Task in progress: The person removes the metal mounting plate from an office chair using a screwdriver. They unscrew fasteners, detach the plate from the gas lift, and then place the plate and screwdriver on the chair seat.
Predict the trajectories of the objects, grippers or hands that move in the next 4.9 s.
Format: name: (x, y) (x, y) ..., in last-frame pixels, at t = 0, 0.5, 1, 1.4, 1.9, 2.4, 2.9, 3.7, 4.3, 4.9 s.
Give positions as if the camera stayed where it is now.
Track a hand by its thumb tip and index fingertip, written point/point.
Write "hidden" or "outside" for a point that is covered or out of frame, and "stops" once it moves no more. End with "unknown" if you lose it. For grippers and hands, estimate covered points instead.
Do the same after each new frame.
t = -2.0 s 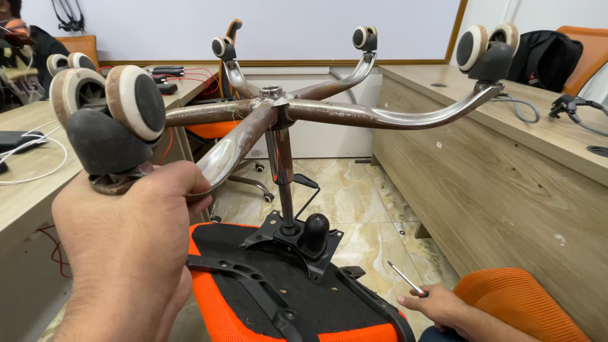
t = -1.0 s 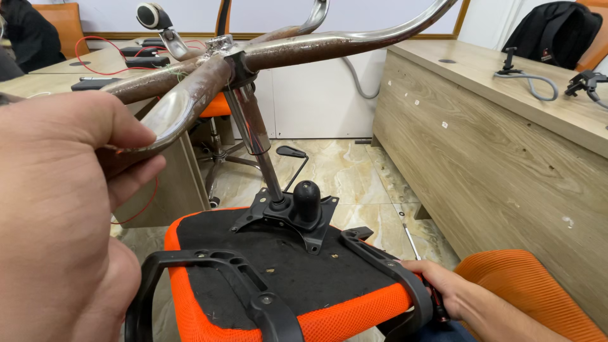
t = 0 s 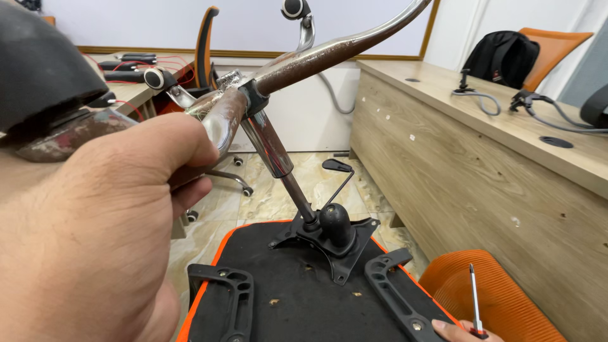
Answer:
orange and black office chair with chrome wheeled base: (311, 225) (304, 222) (312, 236) (326, 254) (302, 236) (325, 244) (336, 257) (337, 268) (330, 271) (338, 272)
red and black screwdriver: (478, 323) (452, 284) (335, 174) (334, 190) (333, 207) (350, 215) (358, 224) (368, 251) (367, 262) (374, 265)
left hand: (201, 130)/(196, 143) (277, 87)/(264, 106) (327, 63)/(307, 85) (332, 38)/(307, 53) (286, 32)/outside (279, 212)/(245, 189) (282, 286)/(273, 283) (282, 325)/(264, 304) (271, 326)/(257, 312) (309, 292)/(294, 273)
right hand: (432, 311)/(447, 321) (423, 307)/(435, 297) (306, 193)/(307, 172) (302, 221)/(305, 188) (318, 237)/(330, 225) (330, 241)/(348, 239) (339, 247)/(360, 250) (337, 275)/(366, 268) (334, 289)/(354, 272) (341, 289)/(361, 268)

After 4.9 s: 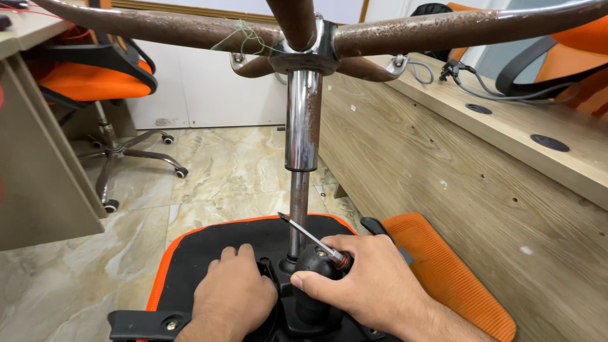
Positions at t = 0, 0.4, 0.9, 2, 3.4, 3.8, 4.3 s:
orange and black office chair with chrome wheeled base: (294, 259) (312, 253) (315, 252) (316, 266) (325, 266) (332, 272) (334, 270)
red and black screwdriver: (331, 252) (353, 247) (360, 234) (346, 282) (382, 213) (351, 196) (322, 201)
left hand: (262, 282)/(246, 262) (276, 280)/(274, 264) (279, 282)/(282, 262) (270, 261)/(295, 250) (315, 243)/(338, 242) (295, 247)/(319, 240) (245, 225)/(250, 212)
right hand: (296, 282)/(317, 254) (318, 270)/(334, 251) (325, 252)/(337, 245) (302, 299)/(327, 274) (382, 219)/(387, 198) (366, 196)/(354, 189) (337, 210)/(342, 198)

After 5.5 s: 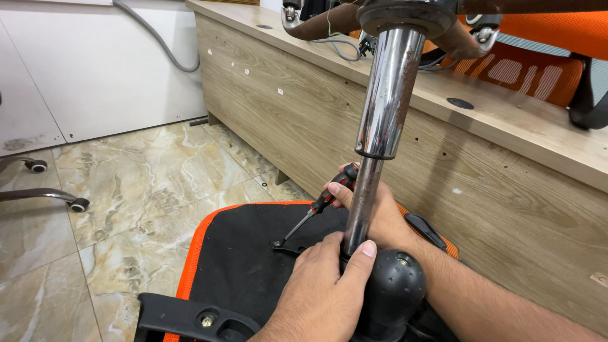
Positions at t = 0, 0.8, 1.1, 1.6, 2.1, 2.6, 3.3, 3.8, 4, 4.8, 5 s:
orange and black office chair with chrome wheeled base: (351, 249) (353, 249) (353, 248) (354, 248) (359, 251) (356, 258) stops
red and black screwdriver: (317, 207) (317, 207) (318, 207) (318, 207) (313, 202) (305, 195) (294, 201) (289, 201) stops
left hand: (367, 244)/(350, 246) (369, 244)/(350, 248) (369, 245)/(349, 245) (369, 247)/(351, 252) (353, 243)/(345, 244) (345, 258)/(351, 246) (344, 273)/(346, 248) (276, 253)/(267, 242) (285, 247)/(280, 238) (278, 242)/(278, 232) (280, 241)/(277, 234)
right hand: (333, 187)/(341, 172) (337, 184)/(341, 174) (337, 184)/(343, 172) (338, 186)/(341, 174) (330, 181)/(334, 165) (314, 173)/(305, 155) (320, 139)/(295, 171) (314, 137)/(286, 175) (313, 140)/(275, 173) (297, 165)/(277, 168) (296, 167)/(274, 173)

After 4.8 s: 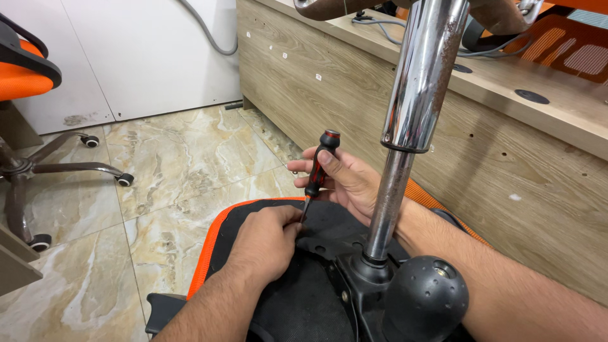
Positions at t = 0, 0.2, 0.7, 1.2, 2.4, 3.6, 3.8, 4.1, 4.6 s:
left hand: (301, 228)/(302, 218) (302, 227)/(300, 220) (308, 227)/(304, 218) (300, 236)/(294, 224) (305, 224)/(302, 217) (306, 217)/(304, 224) (306, 216)/(300, 221) (307, 216)/(305, 215) (307, 221)/(299, 218)
right hand: (325, 150)/(305, 153) (323, 153)/(301, 158) (307, 181)/(298, 171) (303, 192)/(302, 179) (306, 202)/(301, 193) (309, 210)/(305, 209) (308, 208)/(311, 218) (309, 208)/(307, 213) (309, 208)/(303, 208)

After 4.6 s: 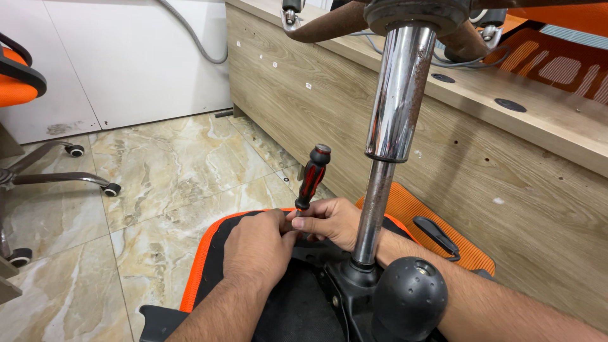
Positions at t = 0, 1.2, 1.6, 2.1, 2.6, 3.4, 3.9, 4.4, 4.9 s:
red and black screwdriver: (306, 196) (311, 198) (320, 189) (335, 168) (347, 175) stops
left hand: (293, 234)/(285, 232) (287, 251)/(284, 240) (287, 249)/(276, 234) (288, 249)/(289, 244) (287, 250)/(277, 249) (284, 250)/(275, 251) (283, 248)/(279, 241) (286, 247)/(274, 250) (287, 249)/(277, 248)
right hand: (295, 222)/(289, 221) (293, 223)/(289, 222) (303, 207)/(300, 212) (337, 178)/(330, 192) (350, 180)/(347, 198) stops

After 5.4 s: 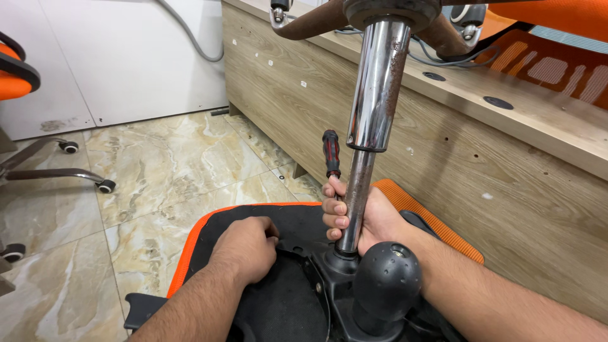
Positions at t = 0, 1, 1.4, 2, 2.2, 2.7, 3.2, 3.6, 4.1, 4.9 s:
orange and black office chair with chrome wheeled base: (346, 252) (328, 250) (327, 249) (327, 254) (323, 253) (311, 261) (307, 260) (305, 266) (301, 269) (296, 272)
red and black screwdriver: (333, 169) (313, 169) (316, 168) (320, 165) (318, 165) (303, 172) (300, 169) (292, 173) (284, 172) (278, 177)
left hand: (273, 241)/(275, 238) (248, 250)/(257, 243) (251, 246)/(255, 240) (254, 242)/(254, 240) (251, 245)/(252, 241) (244, 247)/(247, 243) (241, 249)/(239, 245) (240, 256)/(229, 254) (229, 258)/(224, 260) (225, 264)/(213, 267)
right hand: (337, 176)/(335, 192) (315, 175)/(315, 192) (317, 173)/(316, 191) (321, 172)/(318, 194) (318, 173)/(316, 194) (306, 177)/(304, 200) (300, 176)/(298, 199) (292, 182)/(291, 205) (282, 183)/(284, 207) (276, 189)/(281, 210)

